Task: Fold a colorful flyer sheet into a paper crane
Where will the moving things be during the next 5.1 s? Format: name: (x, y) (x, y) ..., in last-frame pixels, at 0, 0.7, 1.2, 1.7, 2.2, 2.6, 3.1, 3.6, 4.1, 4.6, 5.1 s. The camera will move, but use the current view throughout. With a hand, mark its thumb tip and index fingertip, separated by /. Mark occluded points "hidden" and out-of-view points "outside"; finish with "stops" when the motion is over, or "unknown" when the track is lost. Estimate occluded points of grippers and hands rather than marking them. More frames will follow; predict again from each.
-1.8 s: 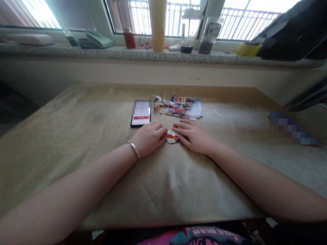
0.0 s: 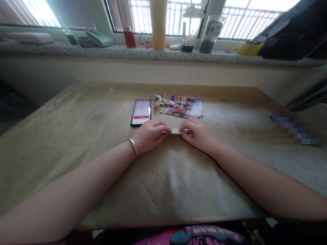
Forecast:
right hand: (184, 133)/(181, 134) (181, 135)/(176, 136) (181, 134)/(178, 134) (178, 134)/(177, 126) (180, 132)/(181, 131) (179, 132)/(182, 135) (178, 134)/(181, 135) (178, 134)/(175, 135) (178, 136)/(172, 137) (180, 137)/(173, 138) (182, 138)/(176, 138)

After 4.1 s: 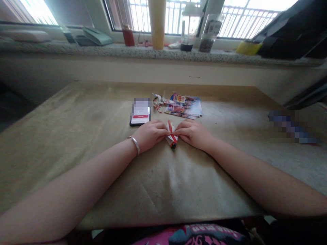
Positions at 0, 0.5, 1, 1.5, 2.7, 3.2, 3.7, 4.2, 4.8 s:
left hand: (168, 135)/(170, 136) (167, 137)/(169, 137) (162, 138)/(166, 138) (162, 138)/(168, 137) (166, 138)/(167, 137) (167, 137)/(167, 136) (167, 136)/(167, 136) (170, 141)/(172, 139) (169, 138)/(174, 138)
right hand: (178, 135)/(171, 136) (179, 136)/(172, 137) (181, 137)/(175, 138) (178, 140)/(176, 134) (186, 135)/(187, 136) (176, 138)/(173, 137) (175, 137)/(176, 138) (177, 135)/(176, 136) (175, 134)/(177, 137)

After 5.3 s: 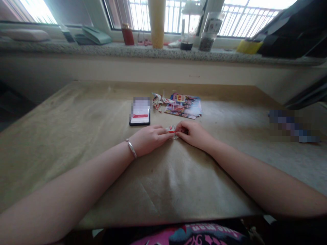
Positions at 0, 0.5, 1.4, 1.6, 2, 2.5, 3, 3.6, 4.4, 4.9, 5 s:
left hand: (168, 139)/(174, 135) (169, 139)/(173, 136) (170, 138)/(174, 137) (170, 139)/(173, 137) (167, 139)/(174, 137) (162, 137)/(168, 139) (160, 138)/(166, 140) (163, 139)/(169, 137) (165, 140)/(164, 139) (168, 142)/(171, 136) (167, 140)/(170, 136)
right hand: (177, 134)/(177, 134) (177, 134)/(178, 134) (178, 133)/(178, 134) (177, 133)/(175, 134) (181, 135)/(176, 137) (185, 135)/(179, 137) (189, 135)/(184, 138) (185, 137)/(178, 135) (185, 136)/(181, 136) (184, 134)/(177, 133) (184, 134)/(177, 134)

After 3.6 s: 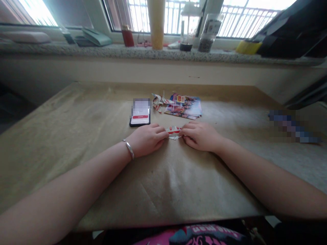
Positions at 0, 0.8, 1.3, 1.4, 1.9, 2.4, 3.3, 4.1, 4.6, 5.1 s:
left hand: (164, 140)/(169, 138) (165, 141)/(164, 140) (168, 142)/(171, 137) (168, 141)/(170, 136) (167, 141)/(172, 134) (170, 144)/(173, 135) (170, 140)/(168, 139) (168, 141)/(165, 141) (166, 142)/(171, 139) (165, 142)/(170, 139)
right hand: (185, 138)/(179, 136) (185, 136)/(181, 137) (184, 135)/(177, 134) (184, 135)/(178, 135) (182, 134)/(173, 135) (176, 142)/(177, 141) (176, 141)/(175, 141) (174, 140)/(173, 141) (175, 137)/(175, 138) (176, 138)/(175, 139)

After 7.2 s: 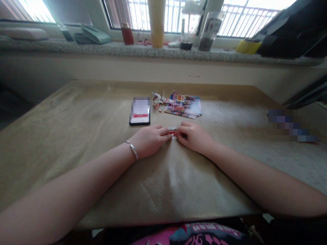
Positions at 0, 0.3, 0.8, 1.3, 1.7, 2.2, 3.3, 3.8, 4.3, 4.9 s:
left hand: (164, 138)/(172, 136) (164, 139)/(173, 137) (164, 139)/(174, 137) (160, 138)/(171, 139) (157, 137)/(165, 141) (159, 139)/(163, 140) (168, 133)/(172, 119) (167, 132)/(167, 132) (168, 132)/(171, 133) (169, 138)/(171, 137)
right hand: (178, 136)/(177, 138) (178, 136)/(178, 137) (179, 137)/(177, 138) (184, 136)/(181, 138) (187, 137)/(184, 139) (187, 137)/(183, 139) (179, 134)/(178, 125) (178, 137)/(174, 127) (181, 133)/(179, 134) (178, 135)/(177, 137)

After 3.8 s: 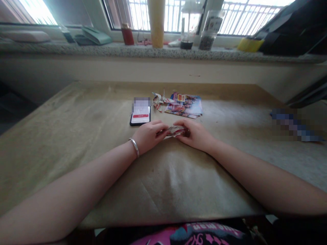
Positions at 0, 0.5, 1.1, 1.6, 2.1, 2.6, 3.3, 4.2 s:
left hand: (168, 132)/(167, 132) (168, 132)/(171, 133) (169, 138)/(172, 138) (166, 138)/(173, 139) (166, 137)/(170, 138) (166, 138)/(171, 138) stops
right hand: (178, 137)/(174, 127) (181, 133)/(180, 134) (178, 135)/(178, 137) (178, 138)/(177, 139) (175, 140)/(174, 138) (175, 138)/(175, 140) (176, 133)/(176, 135) (176, 136)/(176, 137)

